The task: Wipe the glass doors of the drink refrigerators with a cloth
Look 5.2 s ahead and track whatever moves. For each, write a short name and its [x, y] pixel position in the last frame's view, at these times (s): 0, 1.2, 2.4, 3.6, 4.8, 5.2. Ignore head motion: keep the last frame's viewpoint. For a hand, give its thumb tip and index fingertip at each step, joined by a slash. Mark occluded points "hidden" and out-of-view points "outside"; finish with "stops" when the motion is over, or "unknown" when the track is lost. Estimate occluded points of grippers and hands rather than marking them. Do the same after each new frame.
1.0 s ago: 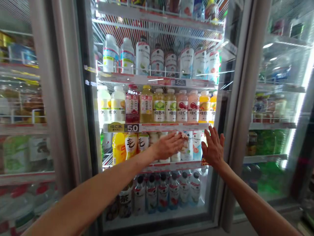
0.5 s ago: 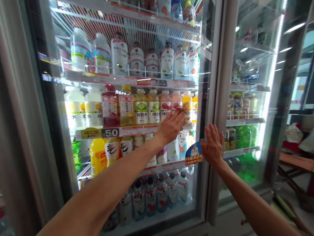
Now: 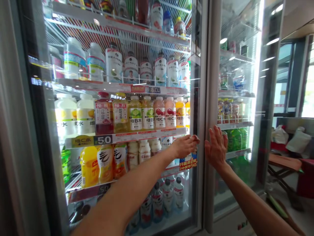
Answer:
small whitish patterned cloth: [194, 140] [115, 90] [70, 117] [94, 112] [139, 100] [171, 102]
left hand: [192, 143]/[197, 138] [122, 111]/[125, 99] [79, 134]/[78, 118] [97, 124]/[99, 111] [141, 119]/[146, 110] [171, 115]/[175, 106]
right hand: [206, 141]/[211, 128] [166, 118]/[169, 105] [157, 123]/[160, 110] [154, 126]/[155, 113] [173, 126]/[178, 112] [191, 125]/[196, 112]

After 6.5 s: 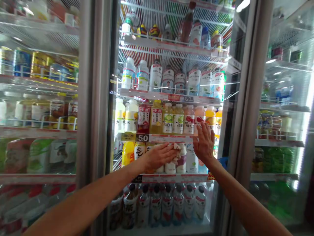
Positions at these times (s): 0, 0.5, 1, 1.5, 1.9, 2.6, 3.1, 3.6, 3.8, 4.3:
small whitish patterned cloth: [176, 152] [136, 136] [140, 155] [168, 161] [181, 148] [204, 159] [217, 145] [216, 151] [207, 134] [179, 129]
left hand: [169, 151]/[176, 147] [136, 152]/[141, 144] [136, 166]/[142, 160] [163, 165]/[170, 159] [177, 159]/[184, 152] [201, 164]/[209, 160] [215, 160]/[221, 154] [212, 157]/[220, 152] [202, 145]/[209, 139] [176, 133]/[181, 127]

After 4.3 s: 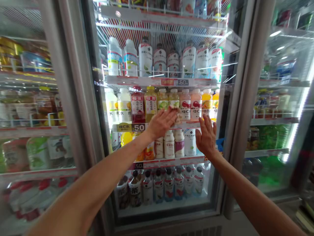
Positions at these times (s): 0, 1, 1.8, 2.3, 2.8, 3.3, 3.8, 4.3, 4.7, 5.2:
small whitish patterned cloth: [174, 115] [122, 104] [133, 95] [206, 92] [198, 95] [197, 95] [196, 82] [218, 90] [209, 91] [212, 93]
left hand: [171, 120]/[176, 113] [126, 117]/[125, 105] [117, 104]/[120, 91] [125, 113]/[118, 98] unknown
right hand: [197, 130]/[200, 117] [164, 124]/[164, 110] [128, 114]/[124, 99] [193, 99]/[197, 92] [198, 91]/[199, 94] [194, 101]/[198, 88] [194, 83]/[196, 77] [212, 97]/[218, 84] [200, 98]/[203, 87] [202, 99]/[205, 86]

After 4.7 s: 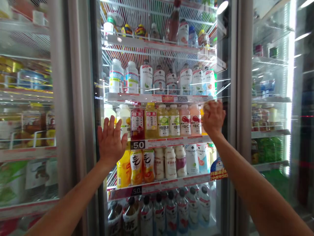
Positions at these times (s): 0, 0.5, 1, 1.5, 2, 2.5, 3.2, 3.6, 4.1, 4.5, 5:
small whitish patterned cloth: [208, 108] [211, 110] [182, 128] [225, 124] [221, 126] [218, 126] [171, 132] [146, 136] [111, 152] [100, 181] [128, 194]
right hand: [200, 114]/[202, 104] [203, 115]/[204, 104] [184, 133]/[181, 122] [217, 129]/[227, 119] [213, 132]/[217, 121] [208, 134]/[213, 123] [170, 141]/[165, 129] [147, 149]/[136, 140] [121, 165]/[107, 156] [110, 189]/[95, 185] [139, 186]/[124, 185]

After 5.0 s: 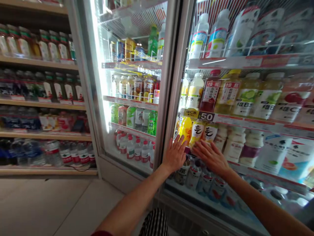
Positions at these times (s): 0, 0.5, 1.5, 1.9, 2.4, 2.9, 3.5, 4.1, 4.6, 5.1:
small whitish patterned cloth: [197, 148] [217, 144] [270, 162] [307, 177] [299, 192] [252, 154] [202, 155] [189, 155] [179, 139] [196, 143]
left hand: [184, 153]/[187, 141] [197, 159]/[200, 146] [225, 174]/[234, 163] [245, 190]/[256, 180] [242, 186]/[252, 175] [207, 168]/[212, 156] [187, 159]/[188, 147] [181, 158]/[181, 146] [175, 158]/[175, 147] [181, 161]/[181, 149]
right hand: [206, 147]/[196, 140] [221, 152]/[218, 142] [264, 170]/[269, 159] [296, 183]/[311, 174] [297, 192]/[313, 184] [242, 169]/[240, 158] [205, 161]/[198, 152] [193, 156]/[186, 149] [180, 151]/[175, 144] [196, 154]/[191, 145]

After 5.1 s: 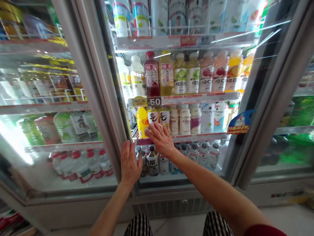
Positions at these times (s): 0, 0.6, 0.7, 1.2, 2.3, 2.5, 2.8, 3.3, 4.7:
small whitish patterned cloth: [150, 130] [186, 117] [189, 117] [205, 125] [216, 108] [246, 98] [206, 105] [226, 89] [129, 77]
left hand: [140, 155]/[134, 143] [159, 144]/[156, 131] [160, 144]/[157, 131] [162, 144]/[158, 132] [167, 131]/[164, 117] [167, 131]/[165, 118] [166, 131]/[164, 118] [161, 126]/[157, 112] [119, 111]/[103, 93]
right hand: [154, 141]/[145, 134] [184, 130]/[178, 121] [186, 131]/[181, 122] [213, 129]/[214, 119] [218, 115]/[220, 103] [228, 109]/[238, 95] [211, 111]/[210, 99] [210, 105]/[217, 89] [132, 93]/[121, 81]

